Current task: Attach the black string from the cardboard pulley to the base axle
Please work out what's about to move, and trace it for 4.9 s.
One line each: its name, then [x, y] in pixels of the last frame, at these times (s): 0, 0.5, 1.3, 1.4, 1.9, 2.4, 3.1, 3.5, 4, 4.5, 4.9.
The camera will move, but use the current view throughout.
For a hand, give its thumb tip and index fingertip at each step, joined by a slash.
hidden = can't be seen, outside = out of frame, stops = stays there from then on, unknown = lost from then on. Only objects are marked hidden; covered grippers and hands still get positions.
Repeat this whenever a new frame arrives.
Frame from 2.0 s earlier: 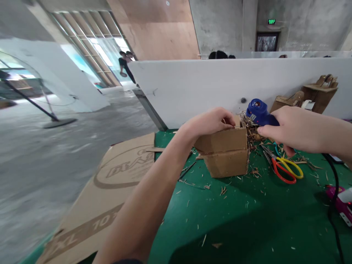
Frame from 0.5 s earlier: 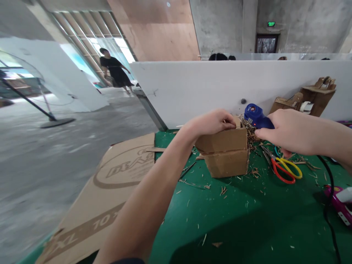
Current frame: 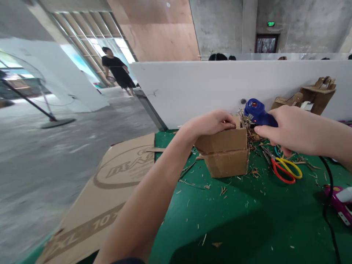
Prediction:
blue hot glue gun: [257, 113] [279, 101] [270, 121] [272, 121] [272, 121] [271, 122] [274, 121] [285, 115] [298, 109] [288, 118] [281, 126]
left hand: [237, 127]/[236, 134] [233, 128]/[234, 132] [231, 132]/[233, 138] [231, 133]/[233, 139] [230, 132]/[234, 136] [231, 130]/[234, 135] [232, 130]/[233, 135] [232, 127]/[233, 130] [232, 127]/[232, 129] [230, 126]/[231, 130] [229, 127]/[230, 131]
right hand: [256, 132]/[269, 141] [264, 119]/[265, 112] [251, 132]/[253, 125] [252, 132]/[255, 124] [252, 133]/[255, 124] [251, 133]/[255, 124] [255, 129]/[258, 123] unknown

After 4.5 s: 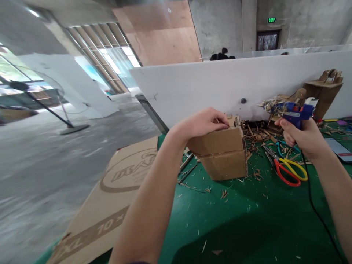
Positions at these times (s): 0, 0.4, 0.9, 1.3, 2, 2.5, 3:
blue hot glue gun: [290, 116] [282, 125] [278, 126] [279, 126] [279, 126] [285, 123] [290, 123]
left hand: [227, 127]/[229, 131] [226, 128]/[228, 133] [226, 129]/[228, 133] [227, 128]/[228, 133] [227, 129]/[229, 134] [225, 123]/[226, 126] [273, 163]/[270, 152]

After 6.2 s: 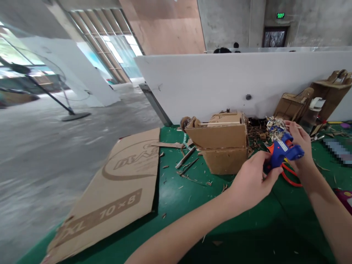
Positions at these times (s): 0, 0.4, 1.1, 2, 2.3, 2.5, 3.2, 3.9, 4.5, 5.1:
thin pale stick: hidden [315, 161] [309, 161] [308, 162] [308, 164] [308, 163] [311, 168] [314, 173] [312, 164] [311, 167]

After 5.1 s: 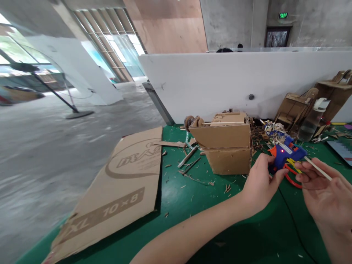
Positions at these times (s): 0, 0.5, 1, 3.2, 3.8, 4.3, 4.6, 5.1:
blue hot glue gun: [285, 152] [283, 153] [283, 153] [300, 141] [291, 137] stops
thin pale stick: [318, 169] [310, 167] [308, 166] [338, 145] [330, 139] stops
left hand: [286, 171]/[274, 165] [283, 171]/[271, 165] [283, 172]/[271, 166] [246, 133]/[240, 124] [249, 135]/[238, 129] [252, 134]/[242, 119] [257, 132]/[254, 121] [255, 131]/[252, 121]
right hand: [332, 178]/[317, 162] [313, 173]/[305, 164] [312, 169]/[304, 163] outside/[294, 142] outside/[288, 137] outside/[285, 136] outside/[285, 137] outside/[288, 133]

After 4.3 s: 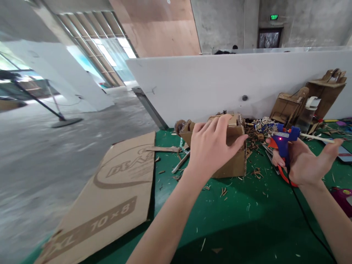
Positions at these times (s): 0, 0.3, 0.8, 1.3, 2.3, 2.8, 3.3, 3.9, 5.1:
left hand: [244, 136]/[233, 121] [249, 134]/[246, 123] [247, 133]/[244, 123] [246, 133]/[245, 122] [246, 132]/[244, 121] [246, 132]/[244, 121] [246, 133]/[245, 120] [246, 132]/[245, 123] [246, 131]/[245, 124]

